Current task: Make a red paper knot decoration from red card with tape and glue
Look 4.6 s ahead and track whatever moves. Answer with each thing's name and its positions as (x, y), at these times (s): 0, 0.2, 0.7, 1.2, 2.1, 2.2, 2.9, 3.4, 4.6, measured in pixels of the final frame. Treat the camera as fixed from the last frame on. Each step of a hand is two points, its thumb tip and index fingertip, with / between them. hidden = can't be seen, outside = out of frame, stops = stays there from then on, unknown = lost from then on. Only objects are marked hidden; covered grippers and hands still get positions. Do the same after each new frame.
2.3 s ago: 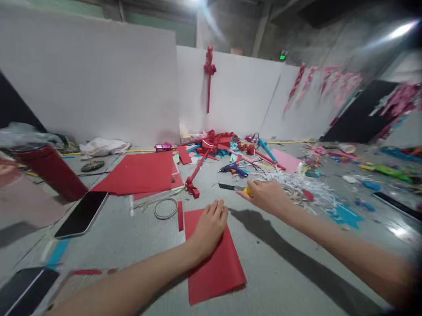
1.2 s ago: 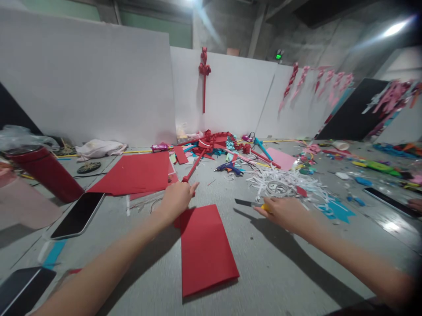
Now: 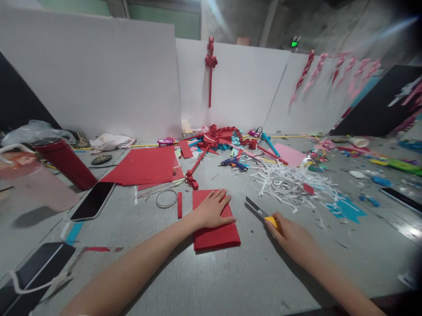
small folded red card: (215, 221) (209, 219) (180, 227) (180, 226) (180, 226) (180, 226) (180, 226) (180, 226) (197, 235)
yellow utility knife: (269, 220) (268, 217) (276, 220) (275, 218) (275, 218) (275, 218) (270, 222) (228, 211) (239, 195)
narrow red card strip: (180, 205) (180, 205) (160, 210) (158, 211) (158, 211) (158, 211) (158, 211) (158, 211) (174, 209)
left hand: (236, 222)/(232, 197) (228, 217)/(229, 197) (202, 223)/(208, 202) (199, 213)/(206, 199) stops
right hand: (267, 222)/(273, 228) (269, 220)/(273, 224) (226, 238)/(219, 215) (212, 235)/(210, 211) (228, 211)/(219, 202) (247, 209)/(232, 200) (274, 225)/(266, 219) (231, 212)/(229, 207) (241, 200)/(236, 189)

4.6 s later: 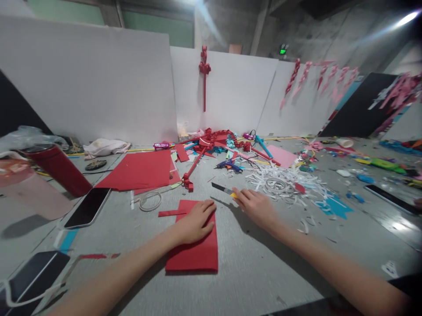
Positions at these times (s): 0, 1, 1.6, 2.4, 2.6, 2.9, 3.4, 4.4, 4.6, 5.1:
small folded red card: (194, 237) (204, 240) (199, 235) (234, 208) (229, 210) (215, 215) (208, 214) (211, 212) (211, 212) (209, 209)
yellow utility knife: (233, 195) (250, 207) (227, 240) (252, 225) (250, 226) (242, 225) (252, 210) (232, 209) stops
narrow red card strip: (172, 212) hidden hidden (180, 199) (178, 198) (175, 196) (170, 199) stops
left hand: (213, 223)/(219, 208) (191, 208)/(198, 193) (193, 219)/(195, 203) (169, 203)/(172, 204) (172, 201)/(172, 204) (168, 200)/(171, 198) (232, 240)/(239, 225) (240, 242)/(245, 224) (242, 256)/(243, 224) (235, 241)/(236, 230)
right hand: (236, 201)/(232, 191) (249, 210)/(249, 207) (215, 247)/(214, 223) (245, 225)/(246, 208) (244, 226)/(241, 208) (234, 229)/(226, 208) (246, 211)/(241, 202) (229, 212)/(223, 202) stops

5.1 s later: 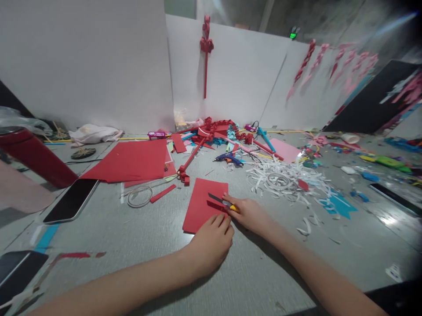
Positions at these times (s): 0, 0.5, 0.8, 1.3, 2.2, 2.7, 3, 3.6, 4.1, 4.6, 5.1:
small folded red card: (205, 205) (207, 205) (207, 204) (216, 203) (227, 200) (228, 201) (230, 206) (233, 225) stops
yellow utility knife: (231, 206) (244, 194) (244, 187) (254, 188) stops
left hand: (232, 241)/(234, 229) (226, 238)/(230, 233) (221, 234)/(228, 232) (221, 213)/(224, 196) (214, 196)/(214, 201) (215, 198)/(212, 208) (218, 199)/(212, 213) (215, 197)/(213, 192) (213, 195)/(214, 197) stops
right hand: (228, 209)/(222, 197) (242, 196)/(239, 188) (238, 195)/(235, 189) (230, 197)/(229, 201) (241, 191)/(237, 187) (242, 191)/(237, 189) (243, 190)/(240, 191) (238, 194)/(234, 196) stops

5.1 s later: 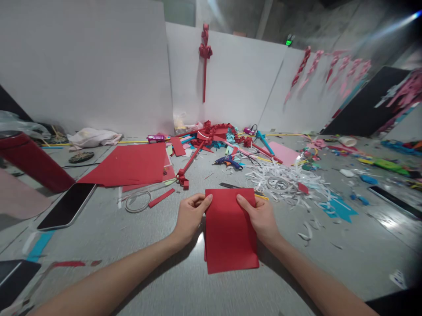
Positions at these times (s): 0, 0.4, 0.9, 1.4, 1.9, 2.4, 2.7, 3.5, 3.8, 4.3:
small folded red card: (231, 228) (231, 228) (232, 226) (233, 226) (237, 212) (237, 215) (238, 214) (224, 200) (221, 196) (218, 193)
left hand: (214, 196)/(214, 204) (213, 196)/(216, 198) (214, 195)/(217, 197) (217, 195)/(219, 197) (222, 204)/(221, 214) (221, 203)/(220, 216) (226, 211)/(225, 218) (214, 196)/(216, 204) (212, 194)/(214, 202) (208, 192)/(211, 200)
right hand: (239, 198)/(235, 202) (238, 198)/(235, 201) (239, 198)/(238, 200) (241, 198)/(240, 200) (253, 189)/(249, 189) (262, 183)/(254, 188) (265, 183)/(256, 186) (239, 194)/(232, 195) (236, 198)/(228, 202) (234, 204)/(229, 213)

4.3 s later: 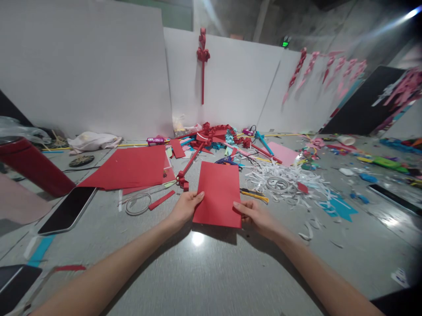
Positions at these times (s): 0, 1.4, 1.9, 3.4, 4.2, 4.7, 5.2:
small folded red card: (218, 194) (226, 178) (216, 193) (222, 225) (228, 227) (206, 206) (205, 206)
left hand: (208, 193)/(211, 202) (217, 199)/(221, 210) (228, 212)/(225, 223) (211, 195)/(216, 198) (218, 205)/(219, 206) (197, 190)/(195, 181) (214, 219)/(221, 208)
right hand: (234, 205)/(230, 214) (229, 206)/(223, 209) (225, 206)/(222, 221) (242, 193)/(239, 203) (250, 188)/(252, 200) (230, 204)/(235, 213) (248, 195)/(246, 192)

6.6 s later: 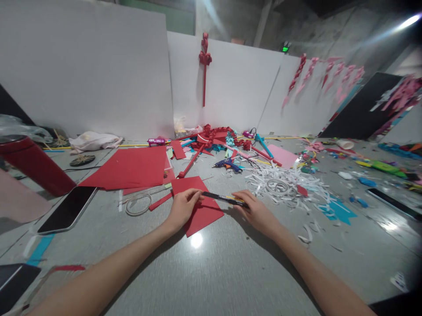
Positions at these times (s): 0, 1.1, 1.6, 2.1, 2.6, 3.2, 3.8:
small folded red card: (196, 205) (194, 200) (194, 200) (194, 200) (199, 207) (200, 208) (199, 219)
yellow utility knife: (229, 201) (245, 239) (231, 228) (232, 226) (234, 245) (232, 236) (230, 254)
left hand: (203, 193)/(204, 196) (215, 217)/(218, 218) (217, 226)/(224, 213) (218, 229)/(224, 211) (222, 228)/(228, 224) (220, 228)/(224, 210) (222, 231)/(224, 211)
right hand: (237, 205)/(231, 197) (249, 243)/(247, 241) (238, 237)/(230, 226) (238, 232)/(230, 223) (242, 255)/(231, 242) (239, 243)/(230, 233) (240, 265)/(228, 248)

